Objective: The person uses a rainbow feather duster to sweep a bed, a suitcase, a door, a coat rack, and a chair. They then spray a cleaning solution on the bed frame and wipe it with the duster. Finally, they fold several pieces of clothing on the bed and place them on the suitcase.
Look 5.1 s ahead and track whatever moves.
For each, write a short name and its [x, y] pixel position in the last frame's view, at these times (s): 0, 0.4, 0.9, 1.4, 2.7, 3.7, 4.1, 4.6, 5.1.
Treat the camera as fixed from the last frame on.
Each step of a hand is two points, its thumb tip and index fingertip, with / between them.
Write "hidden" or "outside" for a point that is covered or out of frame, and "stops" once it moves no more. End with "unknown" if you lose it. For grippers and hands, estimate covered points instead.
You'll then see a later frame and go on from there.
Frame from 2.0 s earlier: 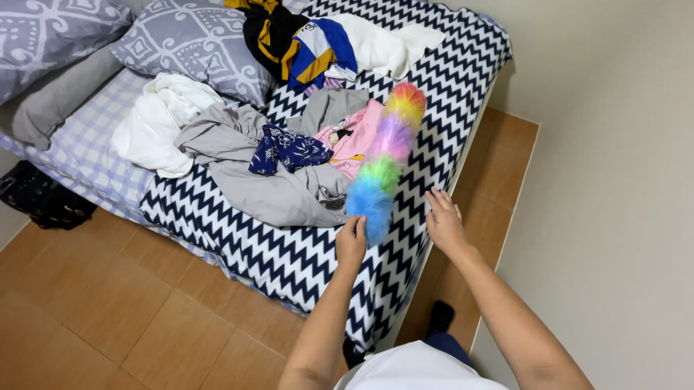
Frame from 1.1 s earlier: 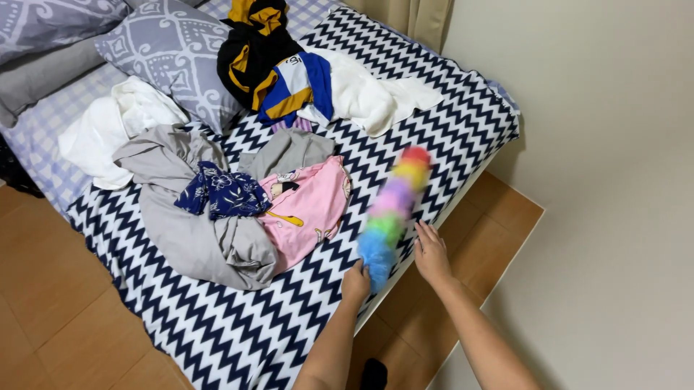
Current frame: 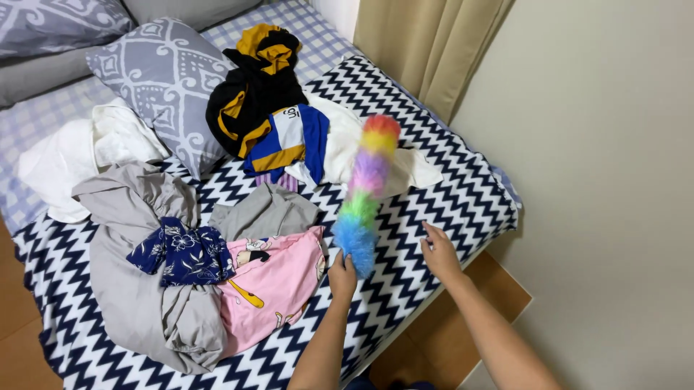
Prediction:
rainbow feather duster: [365, 193] [336, 159] [322, 147] [312, 143] [353, 148] [386, 107] [420, 155] [448, 207] [448, 267]
white fluffy towel: [352, 146] [352, 146] [352, 146] [359, 157] [269, 198] stops
left hand: [349, 255]/[343, 248] [343, 222]/[338, 218] [354, 204]/[345, 204] [350, 201]/[342, 202] [364, 210]/[356, 207] [390, 157]/[383, 154] [405, 208]/[401, 205] [403, 256]/[403, 250] [389, 310]/[393, 303]
right hand: [421, 239]/[422, 221] [404, 192]/[404, 184] [387, 173]/[389, 166] [372, 159]/[371, 158] [402, 188]/[402, 179] [446, 172]/[441, 171] [454, 181]/[448, 181] [461, 220]/[453, 217] [453, 253]/[450, 250]

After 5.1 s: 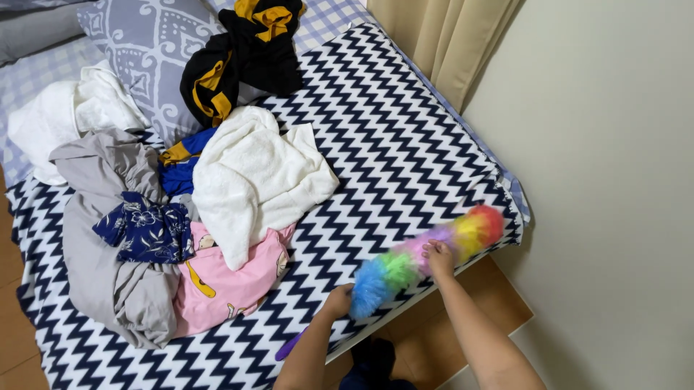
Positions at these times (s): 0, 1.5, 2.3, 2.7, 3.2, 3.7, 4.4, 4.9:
rainbow feather duster: [421, 258] [320, 307] [120, 292] [83, 339] [31, 308] [18, 300] outside outside
left hand: [350, 292]/[358, 285] [248, 361]/[257, 347] outside/[127, 385] outside [55, 385]/[58, 378] [19, 378]/[25, 371] outside outside
right hand: [429, 244]/[428, 240] [321, 337]/[319, 328] [178, 334]/[175, 328] [128, 352]/[124, 353] [89, 339]/[83, 341] [35, 344]/[28, 343] outside outside

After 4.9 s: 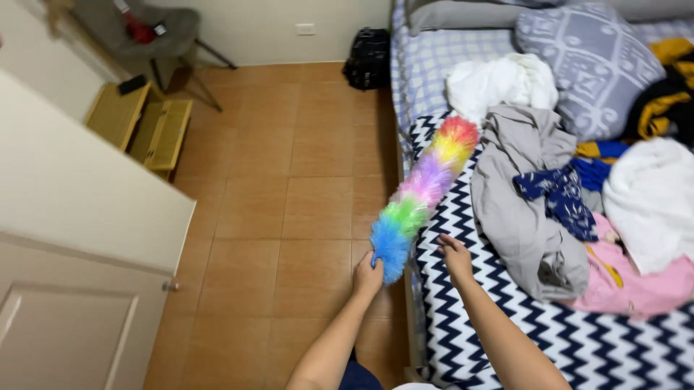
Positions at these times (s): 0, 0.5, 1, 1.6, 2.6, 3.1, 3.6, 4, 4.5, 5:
rainbow feather duster: [420, 195] [383, 189] [377, 151] [416, 97] [384, 258] outside outside outside outside outside
left hand: [379, 257]/[377, 251] [333, 247]/[335, 245] [328, 206]/[332, 210] [357, 135]/[355, 142] [362, 187]/[362, 187] [289, 302]/[295, 301] [278, 376]/[284, 372] outside outside outside
right hand: [445, 245]/[441, 234] [402, 223]/[401, 217] [406, 177]/[402, 174] [433, 119]/[431, 115] [375, 294]/[379, 293] outside outside outside outside outside

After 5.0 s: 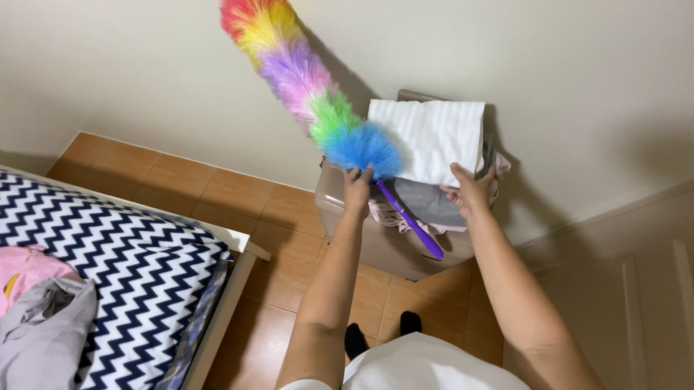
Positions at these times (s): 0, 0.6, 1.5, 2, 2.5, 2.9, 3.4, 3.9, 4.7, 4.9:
rainbow feather duster: [312, 100] [334, 147] [330, 114] [337, 131] [334, 133] [332, 133] [270, 163] [99, 251] [28, 239] [51, 227]
stack of folded white, grey and pink linens: [432, 157] [433, 162] [434, 165] [434, 167] [430, 166] [429, 160] [383, 168] [250, 219] [164, 248] [164, 262]
left hand: [371, 167]/[363, 159] [377, 193]/[379, 192] [396, 174]/[379, 174] [388, 183]/[387, 184] [387, 182]/[385, 181] [385, 181]/[384, 178] [338, 204]/[340, 203] [196, 277]/[198, 272] [93, 284]/[98, 280] [95, 288]/[99, 284]
right hand: [453, 167]/[494, 167] [462, 171]/[465, 172] [473, 179]/[498, 150] [472, 178]/[509, 160] [471, 180]/[513, 170] [467, 173]/[474, 170] [418, 185]/[423, 181] [266, 247]/[275, 239] [156, 272]/[173, 270] [156, 285]/[175, 283]

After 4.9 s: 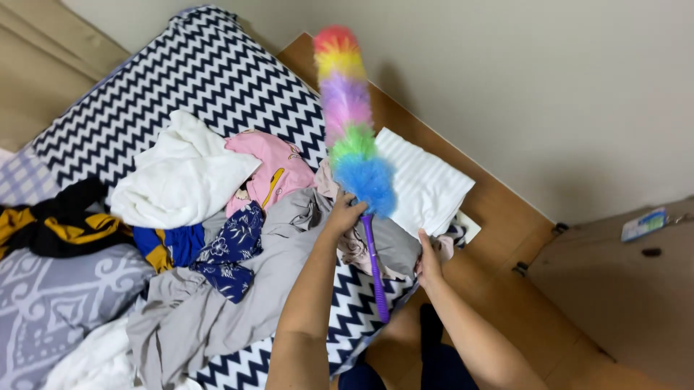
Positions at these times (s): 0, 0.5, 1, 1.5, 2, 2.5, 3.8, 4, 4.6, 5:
rainbow feather duster: [350, 122] [370, 142] [354, 143] [367, 176] [402, 174] [592, 255] outside outside outside outside
stack of folded white, grey and pink linens: [408, 199] [401, 204] [395, 199] [399, 209] [397, 188] stops
left hand: [366, 204]/[362, 198] [348, 217]/[345, 208] [333, 225]/[333, 216] [332, 245]/[334, 237] [351, 248]/[352, 242] [490, 294]/[494, 279] outside outside outside [693, 345]/[689, 340]
right hand: [422, 231]/[423, 232] [396, 225]/[427, 203] [395, 215]/[402, 208] [391, 240]/[400, 235] [400, 249]/[402, 240] [532, 306]/[534, 293] outside outside outside outside

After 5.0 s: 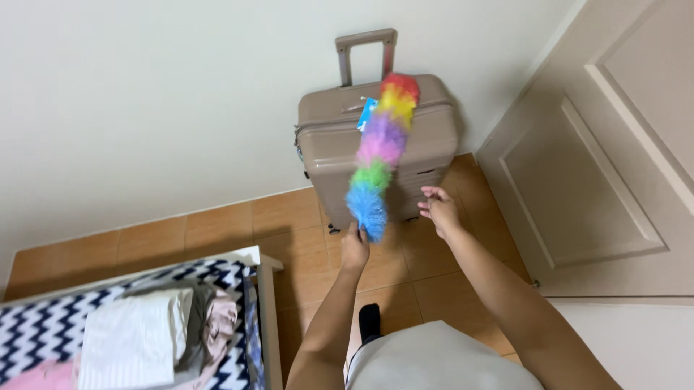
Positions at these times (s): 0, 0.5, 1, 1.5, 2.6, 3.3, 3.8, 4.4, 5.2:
rainbow feather duster: [380, 154] [453, 194] [583, 246] outside outside outside outside outside outside
left hand: [362, 226]/[362, 225] [419, 269]/[417, 260] [485, 288]/[482, 288] [626, 330]/[622, 330] outside [681, 184]/[683, 171] outside outside outside
right hand: [429, 201]/[422, 190] [471, 229]/[467, 218] [564, 279]/[568, 269] [644, 379]/[646, 366] outside outside outside outside outside

